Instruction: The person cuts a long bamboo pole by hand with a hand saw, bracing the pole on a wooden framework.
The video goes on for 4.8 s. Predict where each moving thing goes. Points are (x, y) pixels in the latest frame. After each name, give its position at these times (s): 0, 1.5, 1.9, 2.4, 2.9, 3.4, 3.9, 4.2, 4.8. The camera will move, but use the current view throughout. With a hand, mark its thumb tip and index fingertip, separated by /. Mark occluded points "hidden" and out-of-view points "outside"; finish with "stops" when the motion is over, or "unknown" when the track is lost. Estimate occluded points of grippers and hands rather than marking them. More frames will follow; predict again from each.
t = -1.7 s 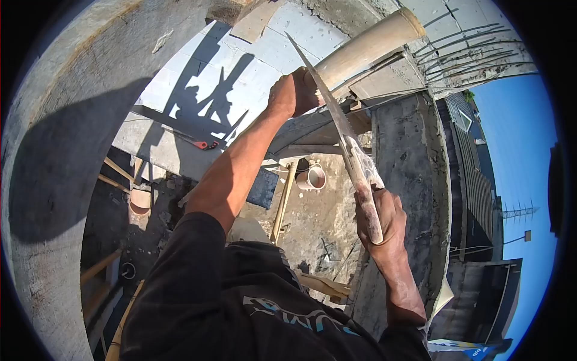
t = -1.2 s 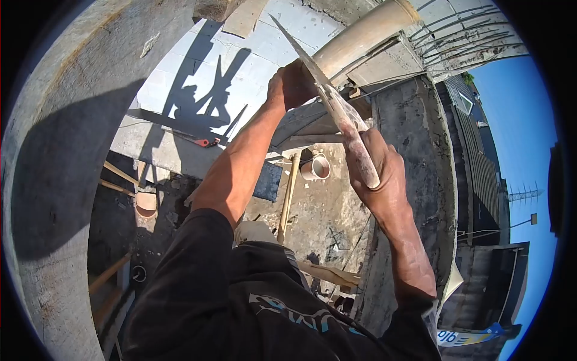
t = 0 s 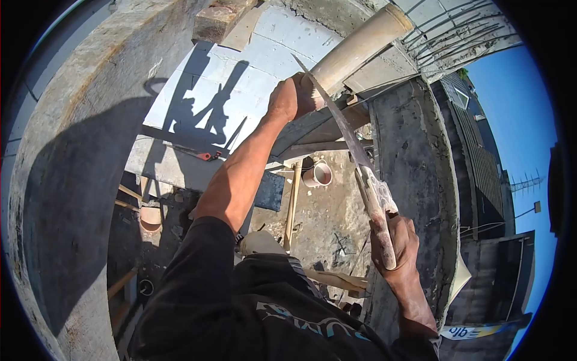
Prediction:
hand saw with worn wooden handle: (360, 158) (317, 95) (308, 87) (336, 121) (358, 161) (320, 94) (368, 179) (337, 111) (369, 182)
long bamboo pole: (325, 79) (323, 75) (322, 73) (324, 79) (325, 80) (329, 77) (333, 87) stops
left hand: (315, 93)/(307, 85) (313, 101)/(310, 90) (315, 101)/(309, 91) (319, 99)/(310, 88) (324, 106)/(313, 88) (322, 105)/(316, 88) (326, 103)/(316, 90) (323, 107)/(317, 96) (328, 103)/(316, 90)
right hand: (376, 226)/(373, 214) (332, 150)/(340, 142) (330, 142)/(337, 133) (351, 179)/(362, 173) (371, 227)/(374, 218) (337, 143)/(348, 114) (377, 242)/(387, 212) (348, 162)/(353, 130) (376, 240)/(386, 214)

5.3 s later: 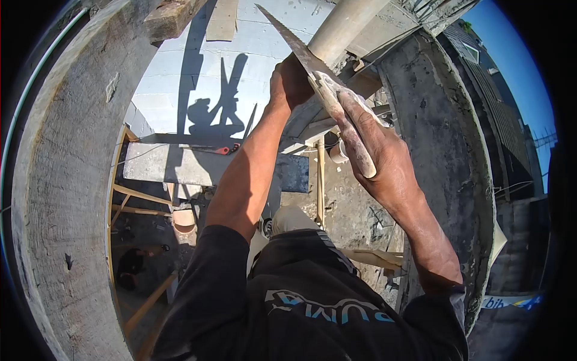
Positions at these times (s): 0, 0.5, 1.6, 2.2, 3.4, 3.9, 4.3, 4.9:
hand saw with worn wooden handle: (323, 79) (350, 117) (306, 58) (294, 52) (325, 74) (346, 86) (328, 69) (321, 72)
long bamboo pole: (323, 51) (312, 43) (310, 47) (307, 42) (311, 46) (322, 50) (317, 46) (314, 55)
left hand: (315, 76)/(308, 68) (314, 67)/(301, 53) (317, 70)/(299, 54) (317, 78)/(298, 62) (309, 66)/(293, 59) (313, 74)/(295, 65) (316, 64)/(302, 58) (318, 77)/(305, 67)
right hand: (344, 135)/(345, 95) (373, 198)/(378, 154) (328, 109)/(331, 73) (320, 109)/(325, 72) (356, 130)/(354, 95) (374, 152)/(376, 111) (363, 131)/(361, 90) (345, 123)/(346, 86)

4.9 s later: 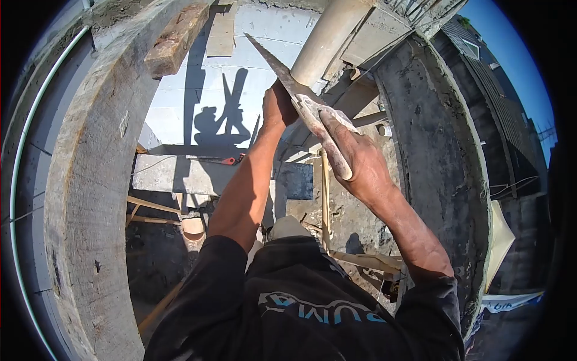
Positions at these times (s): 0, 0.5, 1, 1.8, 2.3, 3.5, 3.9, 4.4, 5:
hand saw with worn wooden handle: (304, 98) (325, 110) (303, 93) (307, 106) (331, 156) (313, 120) (313, 147) (291, 106) (329, 148)
long bamboo pole: (305, 74) (315, 84) (309, 81) (317, 91) (296, 80) (312, 89) (267, 67) (298, 81) (288, 74)
left hand: (309, 95)/(297, 86) (317, 101)/(308, 96) (311, 96)/(306, 93) (312, 108)/(301, 100) (294, 96)/(284, 91) (304, 104)/(293, 98) (272, 82)/(260, 79) (289, 93)/(285, 89) (289, 88)/(280, 86)
right hand: (327, 143)/(327, 109) (346, 164)/(348, 129) (324, 142)/(322, 110) (328, 154)/(329, 128) (352, 221)/(355, 187) (336, 170)/(334, 139) (337, 205)/(337, 169) (319, 156)/(313, 117) (349, 208)/(349, 170)

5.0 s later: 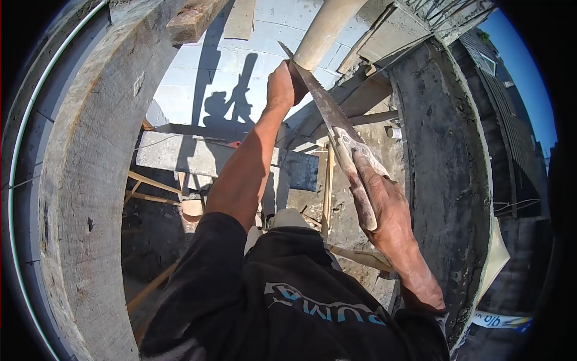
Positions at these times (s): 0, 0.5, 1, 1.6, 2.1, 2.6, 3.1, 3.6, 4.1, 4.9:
hand saw with worn wooden handle: (343, 130) (332, 111) (321, 91) (335, 126) (335, 125) (286, 79) (224, 148) (185, 208) (287, 91) (325, 104)
long bamboo pole: (307, 59) (308, 59) (297, 55) (289, 52) (288, 56) (279, 62) (207, 124) (191, 162) (284, 78) (322, 73)
left hand: (306, 72)/(297, 70) (306, 74)/(292, 68) (306, 68)/(295, 67) (293, 68)/(283, 64) (278, 58)/(287, 59) (272, 86)/(272, 79) (231, 161)/(228, 137) (225, 179)/(216, 140) (270, 100)/(275, 93) (323, 87)/(307, 79)
right hand: (358, 192)/(361, 153) (355, 173)/(354, 138) (342, 144)/(342, 106) (358, 184)/(362, 148) (352, 178)/(360, 138) (296, 128)/(293, 89) (234, 242)/(215, 199) (214, 279)/(180, 255) (303, 148)/(293, 102) (344, 167)/(345, 126)

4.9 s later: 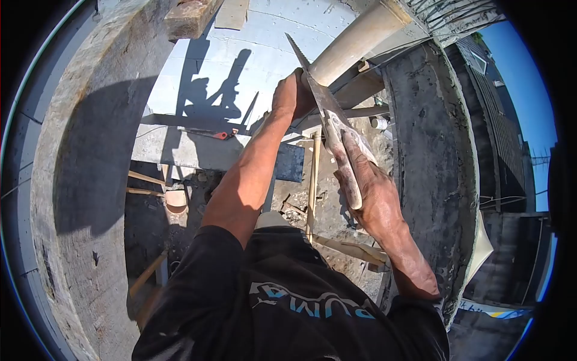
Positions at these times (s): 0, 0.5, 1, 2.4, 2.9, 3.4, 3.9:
hand saw with worn wooden handle: (331, 112) (347, 116) (335, 100) (338, 111) (430, 218) (432, 200) (426, 162)
long bamboo pole: (323, 73) (323, 64) (320, 63) (308, 58) (299, 63) (313, 68) (306, 72)
left hand: (323, 88)/(306, 78) (307, 77)/(302, 73) (320, 75)/(304, 71) (307, 73)/(293, 69) (318, 80)/(292, 58) (325, 86)/(296, 62) (308, 88)/(290, 62)
right hand: (347, 176)/(350, 136) (365, 178)/(368, 144) (353, 150)/(353, 121) (357, 169)/(355, 136) (417, 267)/(440, 245) (421, 258)/(447, 235) (428, 220)/(449, 198)

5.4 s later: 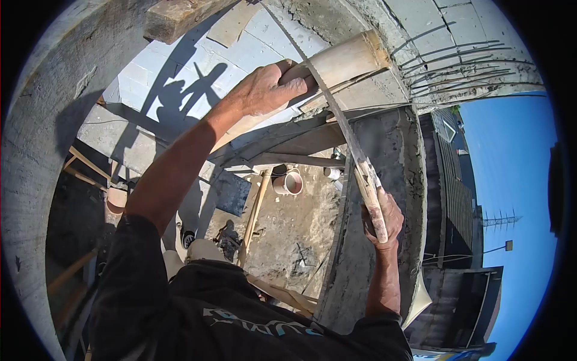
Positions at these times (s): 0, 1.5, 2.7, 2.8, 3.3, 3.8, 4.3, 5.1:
hand saw with worn wooden handle: (355, 152) (343, 159) (335, 156) (334, 154) (330, 155) (334, 200) (334, 204) (343, 182)
long bamboo pole: (275, 104) (271, 128) (255, 139) (256, 136) (260, 139) (278, 128) (282, 134) (345, 122)
left hand: (309, 88)/(294, 79) (293, 93)/(309, 89) (289, 110)/(306, 108) (283, 104)/(298, 102) (292, 107)/(298, 97) (297, 107)/(304, 101) (307, 107)/(308, 106) (322, 156)/(316, 116)
right hand: (363, 204)/(378, 187) (347, 213)/(365, 194) (339, 231)/(360, 205) (337, 230)/(358, 206) (325, 233)/(347, 208) (330, 270)/(353, 250) (331, 281)/(354, 254) (337, 251)/(363, 216)

